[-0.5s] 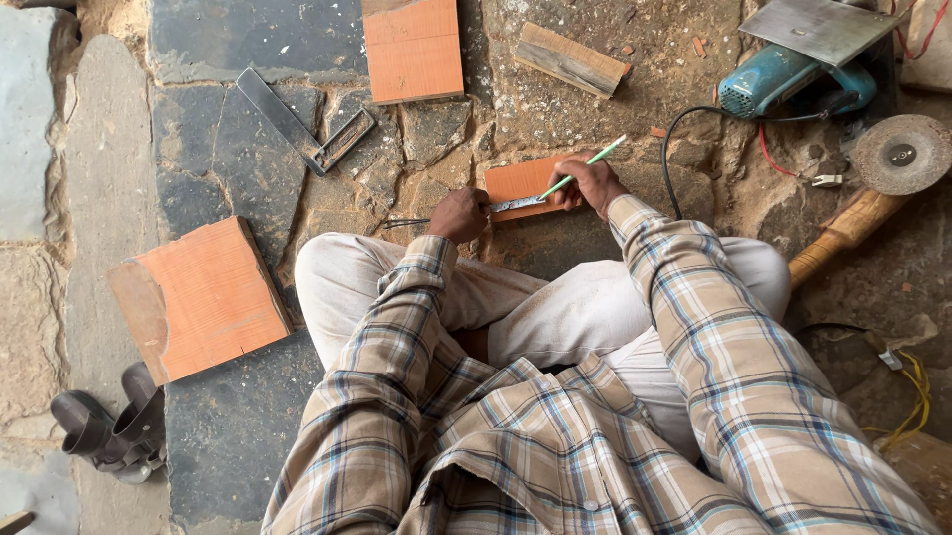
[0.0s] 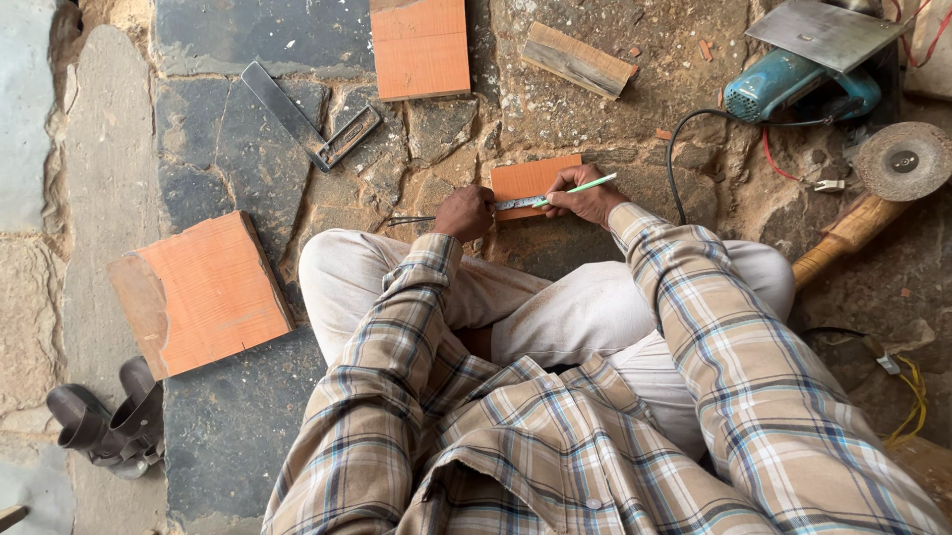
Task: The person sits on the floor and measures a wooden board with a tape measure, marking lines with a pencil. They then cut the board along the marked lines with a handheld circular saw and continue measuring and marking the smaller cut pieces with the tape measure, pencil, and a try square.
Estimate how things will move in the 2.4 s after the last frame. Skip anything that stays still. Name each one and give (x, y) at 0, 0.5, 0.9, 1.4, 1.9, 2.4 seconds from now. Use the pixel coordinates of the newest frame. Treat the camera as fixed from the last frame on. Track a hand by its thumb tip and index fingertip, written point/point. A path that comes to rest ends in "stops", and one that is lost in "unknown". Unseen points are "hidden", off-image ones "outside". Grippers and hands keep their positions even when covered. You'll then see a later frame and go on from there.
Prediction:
green pencil: (576, 190) (575, 189) (574, 189) (605, 170) (590, 176) (588, 177)
small steel ruler: (516, 204) (516, 204) (516, 203) (503, 195) (488, 186) (502, 195)
left hand: (494, 201)/(497, 203) (494, 203)/(498, 204) (493, 201)/(497, 203) (430, 155)/(432, 158) (469, 197)/(469, 204) (478, 202)/(484, 205)
right hand: (541, 194)/(544, 196) (539, 194)/(542, 197) (538, 195)/(540, 198) (574, 146)/(574, 155) (554, 180)/(552, 194) (554, 177)/(553, 192)

